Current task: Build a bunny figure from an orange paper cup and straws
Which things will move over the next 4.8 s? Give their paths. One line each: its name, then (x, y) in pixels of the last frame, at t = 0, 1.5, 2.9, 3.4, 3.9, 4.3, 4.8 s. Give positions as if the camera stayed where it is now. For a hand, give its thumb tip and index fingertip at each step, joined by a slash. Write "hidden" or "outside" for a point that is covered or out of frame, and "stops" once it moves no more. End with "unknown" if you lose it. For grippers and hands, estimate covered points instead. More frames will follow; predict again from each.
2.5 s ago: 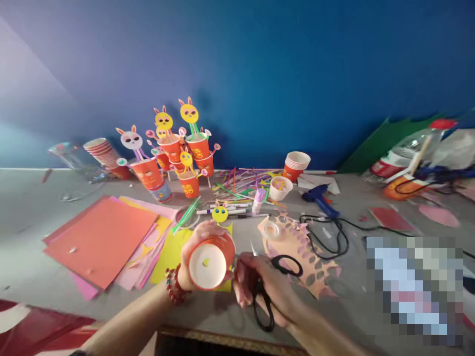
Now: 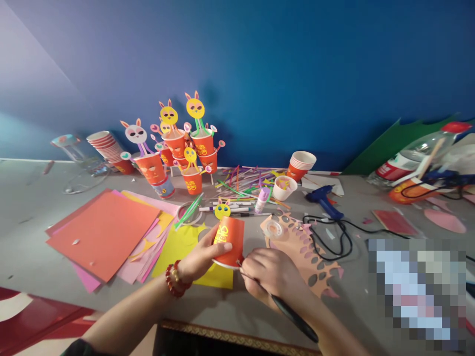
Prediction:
orange paper cup: (229, 242) (225, 238) (226, 238) (223, 241) (220, 232) (222, 237) (222, 229)
black-handled scissors: (281, 305) (272, 301) (282, 290) (276, 277) (285, 279) (278, 279) (291, 288)
left hand: (233, 245)/(236, 228) (237, 246)/(224, 221) (229, 246)/(225, 220) (233, 256)/(213, 217) (219, 234)/(229, 225) (223, 245)/(226, 220) (219, 227)/(230, 226)
right hand: (248, 269)/(249, 284) (246, 265)/(247, 275) (247, 261)/(254, 284) (249, 250)/(245, 277) (254, 255)/(251, 286) (246, 255)/(245, 289) (255, 253)/(253, 272)

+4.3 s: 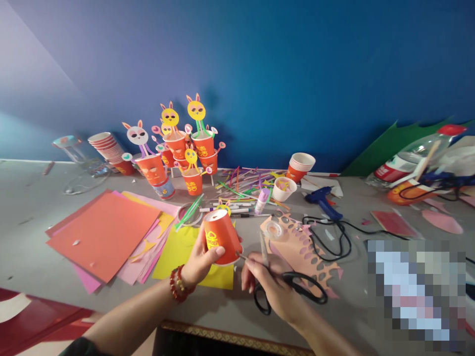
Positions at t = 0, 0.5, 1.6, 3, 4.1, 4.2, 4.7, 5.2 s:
orange paper cup: (222, 237) (223, 229) (222, 241) (217, 227) (116, 218) (115, 219) (164, 232) (234, 280)
black-handled scissors: (278, 279) (291, 286) (303, 255) (326, 286) stops
green and white straw bundle: (190, 212) (190, 212) (190, 212) (190, 212) hidden hidden (226, 222) (254, 223)
left hand: (224, 246)/(226, 221) (219, 228)/(230, 227) (225, 246)/(222, 214) (203, 211)/(226, 220) (72, 216)/(133, 192) (71, 217)/(134, 193) (136, 233)/(189, 212) (218, 334)/(252, 271)
right hand: (246, 256)/(246, 289) (255, 253)/(253, 272) (286, 224)/(274, 236) (267, 247)/(274, 264) (190, 214)/(184, 217) (188, 215)/(185, 218) (231, 227)/(216, 227) (258, 241)/(244, 237)

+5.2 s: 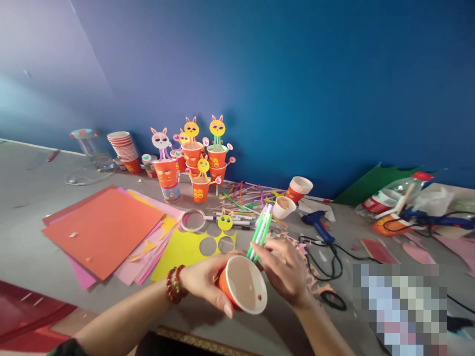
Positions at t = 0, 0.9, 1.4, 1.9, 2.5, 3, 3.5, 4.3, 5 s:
orange paper cup: (242, 284) (246, 294) (246, 286) (245, 289) (244, 284) (242, 278) (242, 276) stops
green and white straw bundle: (260, 233) (343, 278) (280, 297) (277, 289) (287, 293) (289, 290) (289, 291) (281, 283) (281, 288)
left hand: (229, 331)/(257, 279) (230, 350)/(262, 285) (240, 336)/(266, 271) (238, 337)/(260, 275) (237, 333)/(254, 271) (240, 328)/(250, 263) (242, 324)/(249, 260) (243, 315)/(247, 256) (246, 300)/(248, 256)
right hand: (263, 251)/(252, 245) (318, 276)/(304, 270) (250, 280)/(244, 273) (250, 284)/(247, 281) (255, 279)/(248, 279) (257, 277)/(250, 278) (258, 272)/(253, 275) (252, 276)/(249, 273) (250, 279)/(248, 283)

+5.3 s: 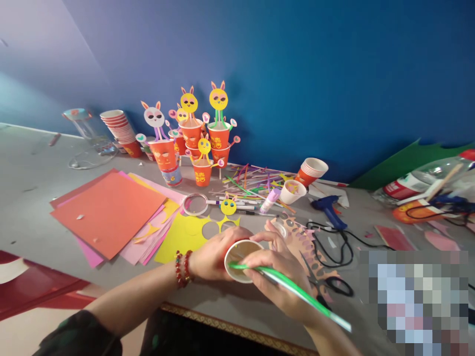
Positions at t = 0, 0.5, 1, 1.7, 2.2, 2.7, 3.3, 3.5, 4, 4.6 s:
orange paper cup: (243, 260) (244, 260) (246, 256) (248, 255) (249, 258) (248, 254) (253, 264) (251, 263) (249, 261) (251, 267)
green and white straw bundle: (287, 284) (287, 295) (289, 290) (285, 279) (285, 266) (269, 248) (265, 236) (266, 244) (269, 239) (269, 240)
left hand: (250, 285)/(254, 241) (253, 287)/(254, 242) (251, 282)/(250, 232) (250, 281)/(257, 230) (251, 292)/(253, 227) (248, 288)/(253, 228) (249, 302)/(263, 239) (249, 299)/(263, 243) (251, 292)/(259, 252) (248, 311)/(263, 262)
right hand: (249, 266)/(247, 269) (246, 263)/(242, 273) (241, 262)/(235, 266) (241, 265)/(241, 271) (252, 255)/(255, 262) (264, 251)/(266, 252) (270, 244)/(267, 242) (263, 248)/(259, 234) (268, 242)/(264, 242) (272, 238)/(263, 235)

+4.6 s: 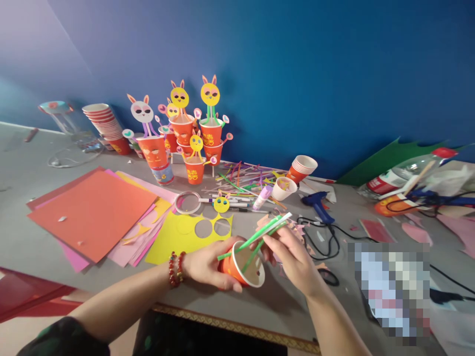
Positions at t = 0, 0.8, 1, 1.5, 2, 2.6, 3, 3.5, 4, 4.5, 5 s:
orange paper cup: (243, 264) (242, 260) (241, 259) (240, 255) (240, 259) (241, 261) (240, 261) (238, 255) (244, 268) stops
green and white straw bundle: (260, 236) (261, 235) (260, 233) (254, 224) (252, 242) (257, 239) (257, 237) (257, 233) (252, 250) (254, 252) (262, 253)
left hand: (240, 307)/(255, 258) (241, 293)/(247, 253) (241, 292)/(249, 253) (241, 285)/(248, 250) (239, 288)/(248, 255) (239, 289)/(251, 254) (239, 291)/(250, 254) (237, 285)/(246, 251) (237, 309)/(252, 256) (235, 309)/(249, 251) (238, 306)/(252, 253)
right hand: (264, 234)/(255, 232) (259, 246)/(252, 239) (262, 241)/(253, 240) (258, 242)/(250, 231) (258, 250)/(246, 246) (256, 258)/(242, 238) (253, 257)/(247, 255) (253, 252)/(254, 251) (253, 254)/(253, 256) (250, 257)/(249, 261) (253, 255)/(250, 249)

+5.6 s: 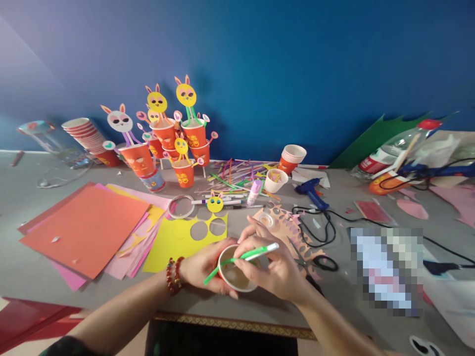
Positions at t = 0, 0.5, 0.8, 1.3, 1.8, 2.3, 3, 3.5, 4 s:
orange paper cup: (237, 268) (239, 272) (237, 271) (236, 275) (235, 270) (235, 266) (235, 263) (232, 249) (235, 264)
green and white straw bundle: (247, 256) (245, 257) (244, 256) (238, 259) (235, 257) (239, 246) (242, 249) (238, 237) (226, 250)
left hand: (236, 312)/(246, 257) (233, 316)/(248, 257) (234, 316)/(248, 257) (233, 317)/(248, 254) (236, 314)/(248, 250) (231, 311)/(246, 254) (233, 305)/(243, 247) (236, 261)/(236, 231) (235, 298)/(241, 247)
right hand: (238, 258)/(237, 261) (235, 262)/(234, 262) (237, 259)/(235, 257) (232, 264)/(230, 256) (239, 266)/(235, 252) (243, 251)/(242, 250) (248, 251)/(246, 238) (229, 267)/(213, 268) (241, 279)/(238, 254)

